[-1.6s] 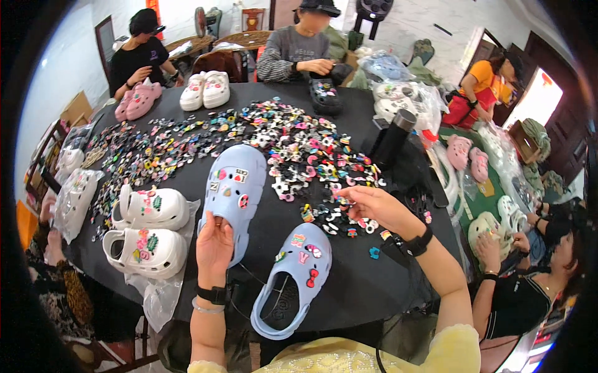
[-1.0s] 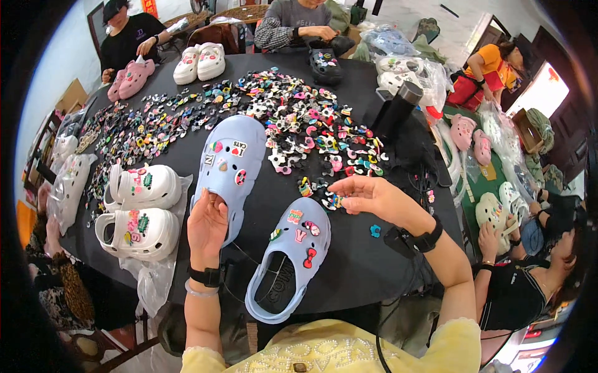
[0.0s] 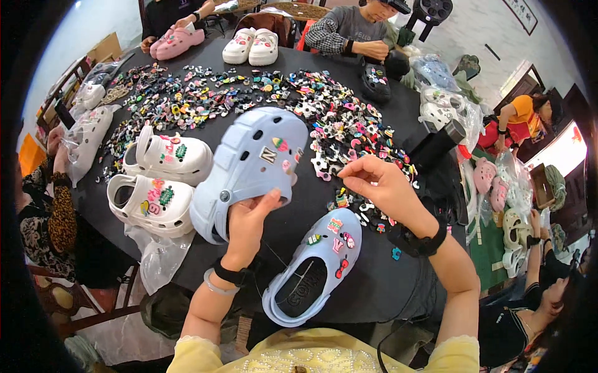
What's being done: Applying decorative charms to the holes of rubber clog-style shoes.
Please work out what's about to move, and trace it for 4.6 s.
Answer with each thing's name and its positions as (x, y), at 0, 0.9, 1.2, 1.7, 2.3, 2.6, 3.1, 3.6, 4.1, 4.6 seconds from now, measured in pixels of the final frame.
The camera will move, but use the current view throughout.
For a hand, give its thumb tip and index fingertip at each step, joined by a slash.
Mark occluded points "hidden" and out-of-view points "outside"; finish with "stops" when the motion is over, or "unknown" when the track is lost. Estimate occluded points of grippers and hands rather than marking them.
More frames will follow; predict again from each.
light blue clog with N and watermelon charms: (250, 170) (261, 182) (265, 183) (269, 184) (266, 190) (267, 188) (274, 187) (280, 187) stops
small teal and orange charm: hidden hidden (335, 181) (305, 184) (292, 188) (294, 186) hidden hidden hidden hidden
left hand: (277, 193)/(273, 177) (282, 195)/(285, 185) (288, 202)/(288, 188) (294, 206)/(296, 190) (293, 205)/(295, 201) (291, 203)/(295, 199) (288, 203)/(291, 194) (280, 201)/(283, 194) stops
right hand: (347, 182)/(344, 176) (337, 193)/(334, 182) (348, 179)/(329, 171) (311, 194)/(304, 178) (300, 196)/(293, 186) (298, 190)/(294, 182) (299, 195)/(304, 187) (392, 155)/(390, 153) (374, 160)/(379, 152) (380, 165)/(376, 164)

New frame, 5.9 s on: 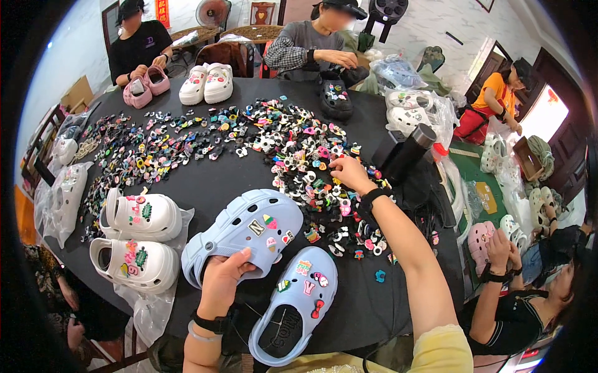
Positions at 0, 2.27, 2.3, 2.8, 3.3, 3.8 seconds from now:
light blue clog with N and watermelon charms: (243, 233) (238, 235) (238, 235) (236, 229) (228, 233) (221, 233)
small red and white charm: hidden (295, 214) (290, 218) (300, 218) (245, 233) (246, 236)
left hand: (246, 251)/(249, 242) (250, 250)/(253, 237) (250, 250)/(253, 237) (234, 241)/(238, 231) (246, 245)/(251, 235) (249, 252)/(252, 240)
right hand: (333, 175)/(332, 169) (306, 218)/(297, 211) (299, 223)/(290, 215) (311, 223)/(300, 215) (251, 236)/(251, 233) (254, 238)/(255, 236)

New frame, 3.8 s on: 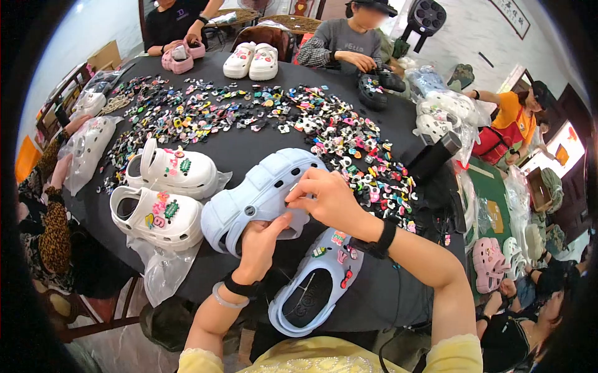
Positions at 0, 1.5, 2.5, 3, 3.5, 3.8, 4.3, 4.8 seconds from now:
light blue clog with N and watermelon charms: (262, 196) (275, 197) (265, 208) (285, 205) (283, 204) (296, 218) (275, 229) (280, 236)
left hand: (288, 217)/(289, 208) (272, 206)/(279, 203) (276, 213)/(284, 220) (269, 204)/(278, 211) (271, 201)/(277, 209) (263, 213)/(267, 218) (241, 240)/(249, 237) (282, 291)/(260, 265)
right hand: (295, 204)/(297, 202) (330, 211)/(327, 203) (303, 222)/(296, 219) (399, 229)/(403, 221) (453, 298)/(456, 295) (468, 308)/(470, 306) (476, 312)/(478, 310) (464, 303)/(466, 300)

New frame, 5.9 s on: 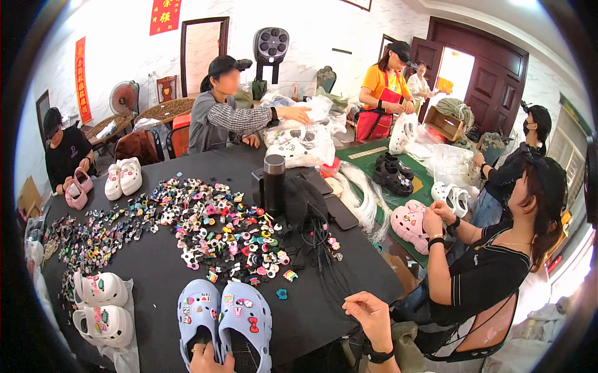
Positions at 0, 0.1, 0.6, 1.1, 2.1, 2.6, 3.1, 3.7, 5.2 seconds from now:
light blue clog with N and watermelon charms: (199, 319) (199, 319) (198, 320) (193, 321) (170, 344) (178, 346) (219, 352) (238, 319) hidden
light blue clog with red bow charm: (245, 326) (245, 326) (242, 328) (242, 325) (228, 326) (229, 325) (261, 312) (290, 296) hidden
white clog with pink and green charms: (101, 288) (101, 288) (101, 288) (101, 288) (101, 288) (101, 288) (101, 288) (101, 288) (160, 311)
clear plastic bag: (123, 356) (123, 356) (123, 356) (123, 356) (123, 356) (123, 356) (123, 356) (148, 359) (248, 340)
small red and white charm: hidden hidden hidden hidden (195, 322) (201, 327) (224, 318) (258, 303) hidden
left hand: (231, 356)/(214, 346) (230, 356)/(213, 346) (227, 353)/(214, 344) (232, 354)/(214, 343) (244, 358)/(228, 355) (252, 363)/(240, 358) (135, 361)/(111, 354) (156, 351)/(152, 346) (178, 349)/(141, 332)
right hand: (350, 304)/(348, 300) (348, 306)/(345, 300) (264, 344)/(255, 339) (249, 367)/(250, 358) (221, 338)/(234, 343) (231, 336)/(243, 343) (278, 327)/(272, 316) (289, 314)/(293, 314) (382, 170)/(376, 168)

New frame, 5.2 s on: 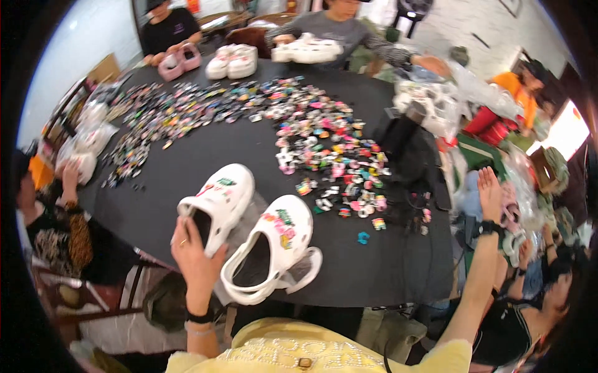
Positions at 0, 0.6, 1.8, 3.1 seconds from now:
white clog with pink and green charms: (219, 203) (210, 209) (199, 182) (202, 187)
white clog with flower and letter charms: (269, 247) (265, 246) (246, 200) (249, 203)
clear plastic bag: (301, 269) (297, 270) (532, 195) (532, 195)
left hand: (220, 249)/(188, 220) (229, 251)/(212, 228) (211, 216)/(203, 208) (222, 208)/(215, 207)
right hand: (491, 173)/(487, 168) (302, 261)/(306, 247) (471, 195)/(473, 191) (329, 176)/(349, 154)

